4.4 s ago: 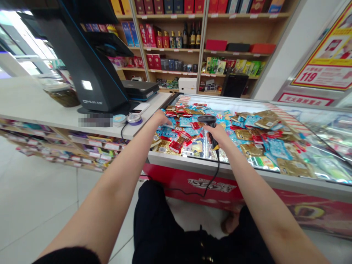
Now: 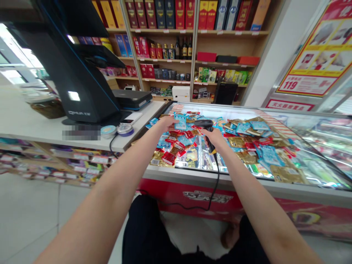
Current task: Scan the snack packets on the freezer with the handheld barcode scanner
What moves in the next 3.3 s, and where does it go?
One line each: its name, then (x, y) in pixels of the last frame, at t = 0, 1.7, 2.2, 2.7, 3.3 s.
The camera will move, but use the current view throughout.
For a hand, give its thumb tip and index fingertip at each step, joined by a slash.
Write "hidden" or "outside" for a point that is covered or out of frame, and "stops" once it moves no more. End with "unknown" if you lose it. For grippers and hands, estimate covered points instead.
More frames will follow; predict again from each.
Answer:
black handheld barcode scanner: (206, 126) (219, 126) (250, 124) (290, 124) (246, 124)
blue snack packet: (180, 122) hidden (226, 122) (242, 123) (261, 123)
right hand: (200, 130)/(204, 132) (217, 136)/(221, 137) (243, 127)/(247, 130) (280, 127)/(283, 130) (240, 128)/(243, 131)

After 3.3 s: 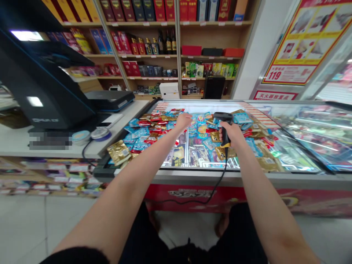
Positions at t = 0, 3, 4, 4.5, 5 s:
black handheld barcode scanner: (224, 120) (183, 127) (186, 129) (222, 119) (256, 113)
gold snack packet: hidden (162, 121) (170, 123) (201, 119) (236, 114)
left hand: (190, 121)/(193, 119) (164, 123)/(166, 119) (169, 124)/(172, 120) (197, 123)/(199, 118) (229, 123)/(230, 123)
right hand: (219, 123)/(222, 126) (180, 138)/(184, 134) (186, 139)/(189, 138) (217, 122)/(221, 124) (248, 116)/(253, 118)

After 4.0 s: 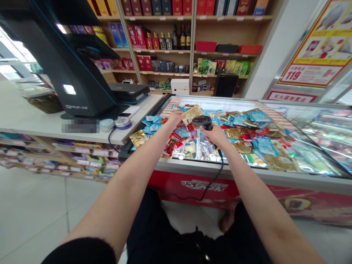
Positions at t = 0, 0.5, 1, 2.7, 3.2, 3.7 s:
black handheld barcode scanner: (203, 122) (240, 115) (277, 111) (179, 124) (179, 124) (171, 123)
gold snack packet: (192, 114) (223, 113) (257, 111) (239, 116) stops
blue snack packet: hidden hidden hidden (155, 118) (155, 121) (148, 110)
left hand: (185, 117)/(188, 114) (213, 118)/(215, 114) (244, 120)/(246, 120) (154, 121)/(152, 115) (156, 120)/(150, 117) (147, 112)/(140, 109)
right hand: (203, 132)/(205, 132) (234, 118)/(239, 120) (267, 113)/(272, 116) (176, 131)/(180, 133) (177, 131)/(180, 131) (168, 130)/(172, 130)

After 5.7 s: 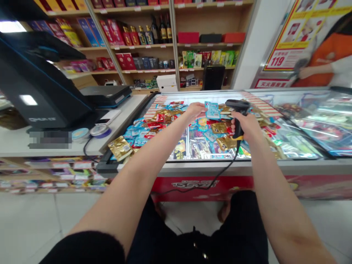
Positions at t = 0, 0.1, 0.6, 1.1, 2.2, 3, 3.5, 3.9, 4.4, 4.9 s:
black handheld barcode scanner: (239, 108) (254, 105) (261, 112) (249, 111) (174, 124) (176, 124) (170, 126) (172, 128) (174, 128) (185, 125)
blue snack packet: (213, 110) (227, 109) hidden hidden hidden hidden hidden hidden hidden hidden
gold snack packet: (120, 147) (120, 147) (120, 147) (120, 147) (122, 147) (128, 141) (151, 124) (157, 122) (161, 121) hidden
left hand: (210, 111)/(207, 106) (224, 110)/(219, 102) (250, 123)/(239, 110) (234, 113)/(229, 105) (130, 153)/(121, 134) (131, 138)/(130, 135) (154, 120)/(148, 121) (159, 118)/(154, 120) (163, 117)/(158, 119) unknown
right hand: (230, 114)/(235, 116) (242, 111)/(247, 114) (252, 115)/(256, 118) (240, 116)/(243, 118) (171, 131)/(176, 131) (172, 131)/(177, 132) (169, 136)/(174, 135) (172, 139)/(175, 137) (175, 138)/(178, 137) (185, 136)/(189, 137)

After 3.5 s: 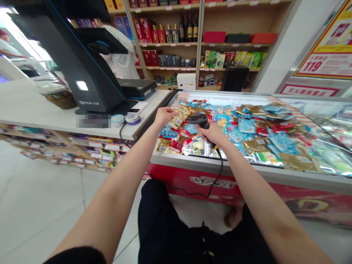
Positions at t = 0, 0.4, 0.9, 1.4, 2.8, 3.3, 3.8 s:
black handheld barcode scanner: (199, 120) (200, 123) (203, 123) (214, 121) (281, 114) (232, 117) (203, 120)
gold snack packet: (180, 117) (185, 115) (188, 115) hidden (253, 110) (250, 111) (250, 111)
left hand: (182, 113)/(175, 114) (187, 113)/(181, 113) (190, 112)/(184, 113) unknown
right hand: (197, 130)/(202, 130) (199, 133)/(203, 131) (202, 133)/(205, 132) (212, 132)/(217, 133) (269, 118)/(274, 122) (226, 123)/(231, 125) (198, 126)/(204, 127)

